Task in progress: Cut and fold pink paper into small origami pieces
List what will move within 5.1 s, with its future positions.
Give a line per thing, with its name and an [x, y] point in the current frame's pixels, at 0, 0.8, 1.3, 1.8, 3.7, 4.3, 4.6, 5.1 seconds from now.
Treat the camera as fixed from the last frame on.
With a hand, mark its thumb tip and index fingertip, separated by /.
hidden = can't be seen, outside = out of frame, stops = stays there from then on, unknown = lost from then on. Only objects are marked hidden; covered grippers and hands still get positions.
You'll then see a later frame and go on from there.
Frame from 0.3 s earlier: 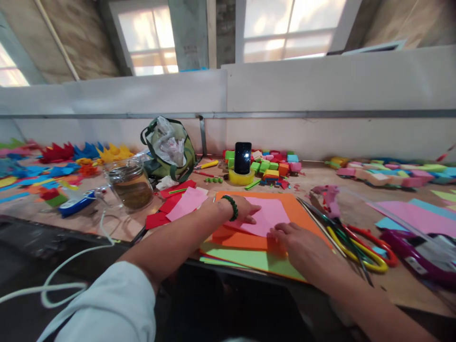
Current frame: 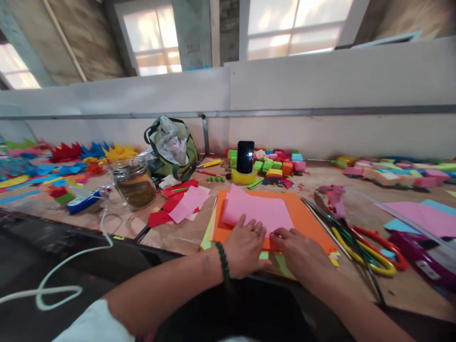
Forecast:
pink paper sheet: [256, 211] [257, 215] [257, 215] [257, 215] [267, 228] [260, 219] [271, 211] [282, 223]
left hand: [276, 264]/[266, 229] [260, 264]/[243, 228] [241, 255]/[230, 230] [238, 254]/[231, 233] [272, 224]/[265, 202] [247, 202]/[242, 197] [247, 197]/[243, 196] [247, 195]/[242, 199]
right hand: [283, 246]/[271, 242] [288, 248]/[272, 236] [315, 260]/[295, 246] [341, 247]/[337, 255] [347, 238]/[346, 236] [295, 235]/[303, 218] [309, 215]/[309, 204] [331, 213]/[329, 218]

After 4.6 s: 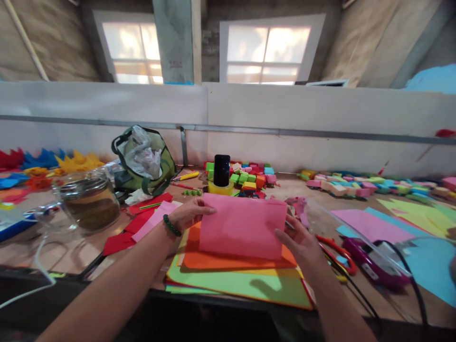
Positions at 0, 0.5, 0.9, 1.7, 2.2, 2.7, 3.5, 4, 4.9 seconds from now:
pink paper sheet: [242, 226] [251, 239] [232, 245] [235, 254] [236, 255] [237, 255] [235, 239] [235, 248] [239, 254]
green craft knife: hidden hidden hidden [302, 233] [296, 240] [292, 243] [296, 259] [307, 297] [310, 316]
left hand: [218, 213]/[216, 211] [219, 210]/[215, 214] [215, 216]/[211, 217] [246, 256]/[245, 224] [246, 254]/[248, 227] [247, 255]/[254, 225] [246, 216]/[247, 216] [253, 263]/[260, 244] [258, 269]/[266, 253]
right hand: [276, 228]/[277, 216] [293, 226]/[292, 230] [286, 233]/[283, 226] [313, 243]/[314, 246] [313, 253]/[312, 258] [310, 253]/[309, 259] [306, 257]/[305, 268] [323, 294]/[326, 310] [328, 322]/outside

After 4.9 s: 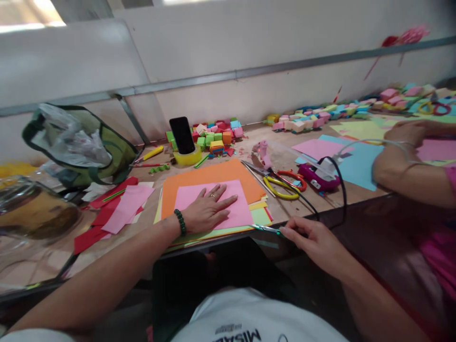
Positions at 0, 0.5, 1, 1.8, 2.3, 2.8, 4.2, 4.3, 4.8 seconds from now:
pink paper sheet: [212, 206] [212, 205] [213, 206] [216, 206] [217, 207] hidden [214, 202] [214, 202] [204, 195]
green craft knife: [269, 229] [255, 231] [255, 229] [250, 232] [242, 233] [243, 230] [272, 176] [267, 174] [271, 185]
left hand: [229, 212]/[237, 197] [229, 211]/[237, 197] [222, 205]/[230, 190] unknown
right hand: [282, 228]/[288, 240] [270, 231]/[278, 243] [264, 229]/[270, 239] [252, 233]/[260, 246] [244, 235]/[253, 247] [243, 234]/[252, 245] [276, 183]/[273, 180] [273, 183]/[270, 182] [231, 198]/[239, 192]

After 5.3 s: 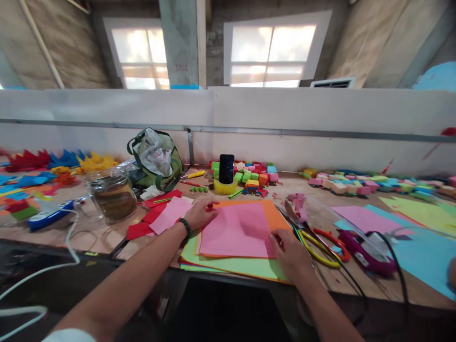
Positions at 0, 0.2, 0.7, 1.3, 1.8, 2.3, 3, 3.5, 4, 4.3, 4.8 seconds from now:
pink paper sheet: [237, 231] [238, 231] [250, 239] [246, 244] [242, 239] [239, 239] [257, 241] [240, 235] [233, 234] [242, 242] [241, 229]
left hand: [218, 212]/[219, 205] [218, 207]/[217, 213] [197, 198]/[198, 203] [269, 283]/[267, 264] [246, 246]/[239, 256] [231, 242]/[230, 248] [233, 254]/[242, 248] [242, 262]/[249, 261] [225, 254]/[235, 254] [239, 267]/[248, 258] [230, 237]/[227, 244]
right hand: [272, 235]/[271, 239] [272, 235]/[272, 228] [279, 235]/[279, 226] [274, 242]/[268, 242] [275, 248]/[270, 236] [271, 245]/[276, 249] [285, 238]/[282, 244] [268, 250]/[253, 242] [282, 248]/[269, 233] [267, 259]/[250, 257] [270, 243]/[276, 253]

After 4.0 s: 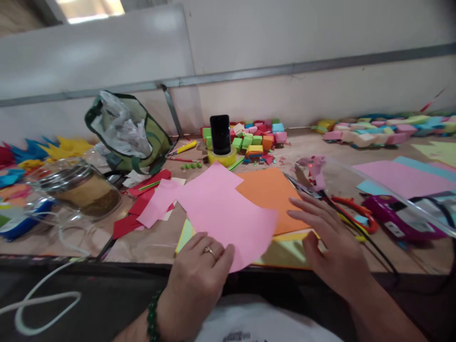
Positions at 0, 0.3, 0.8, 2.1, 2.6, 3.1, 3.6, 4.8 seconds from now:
pink paper sheet: [234, 226] [247, 229] [244, 212] [239, 213] [244, 214] [252, 217] [250, 219] [280, 207]
left hand: [226, 253]/[238, 249] [245, 260]/[255, 246] [232, 223]/[229, 230] [254, 207]/[250, 196] [256, 208]/[242, 198] [260, 199]/[248, 198] [258, 197]/[256, 199] [270, 191]/[263, 194]
right hand: [300, 236]/[281, 220] [278, 246]/[257, 245] [281, 224]/[288, 233] [269, 219]/[274, 212] [271, 218]/[272, 201] [287, 213]/[285, 206] [285, 216]/[285, 214] [287, 178]/[301, 163]

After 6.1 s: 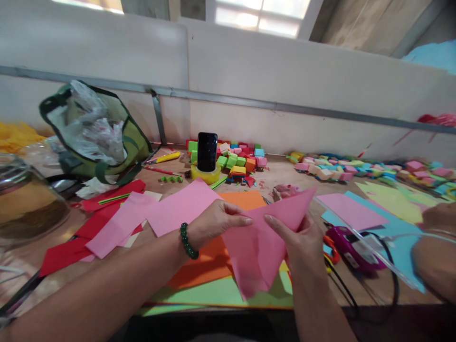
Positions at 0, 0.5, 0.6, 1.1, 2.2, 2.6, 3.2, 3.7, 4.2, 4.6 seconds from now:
pink paper sheet: [261, 240] [264, 240] [264, 240] [264, 237] [256, 239] [249, 241] [246, 242] [246, 247] stops
left hand: [257, 224]/[251, 226] [258, 222]/[252, 227] [258, 221]/[253, 227] [258, 219]/[251, 229] [252, 217]/[239, 228] [243, 219]/[223, 233] [241, 218]/[228, 233] [241, 220]/[232, 231] [241, 223]/[232, 234] [241, 225]/[234, 235]
right hand: [268, 212]/[282, 193] [271, 211]/[285, 194] [271, 211]/[285, 194] [270, 212]/[285, 194] [322, 206]/[334, 186] [315, 199]/[324, 184] [281, 208]/[291, 187] [276, 207]/[288, 188] [294, 201]/[304, 184] [305, 201]/[324, 184]

